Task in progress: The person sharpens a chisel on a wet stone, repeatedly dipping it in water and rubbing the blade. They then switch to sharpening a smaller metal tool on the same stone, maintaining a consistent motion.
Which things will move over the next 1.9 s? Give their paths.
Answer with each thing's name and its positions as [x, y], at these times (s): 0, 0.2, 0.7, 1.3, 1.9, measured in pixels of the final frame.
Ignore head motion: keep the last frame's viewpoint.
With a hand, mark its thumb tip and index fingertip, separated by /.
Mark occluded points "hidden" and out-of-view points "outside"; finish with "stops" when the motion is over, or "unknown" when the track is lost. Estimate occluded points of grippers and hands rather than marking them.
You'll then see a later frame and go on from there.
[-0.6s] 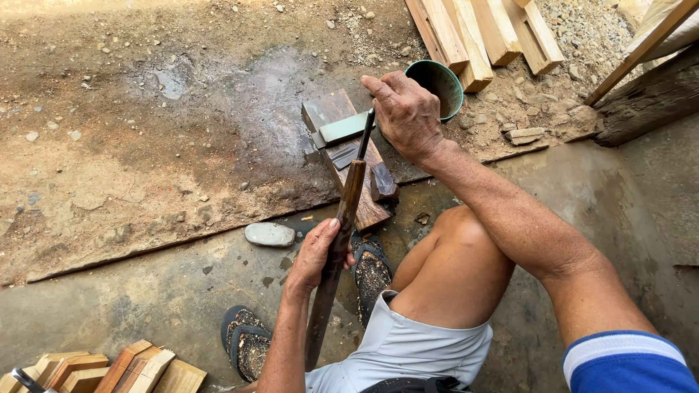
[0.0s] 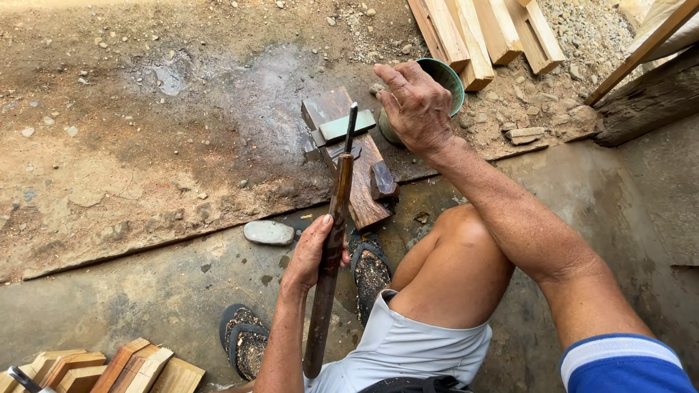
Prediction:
right hand: [380, 95]/[377, 68] [373, 100]/[369, 71] [370, 99]/[362, 74] [370, 97]/[365, 71] [362, 93]/[353, 72]

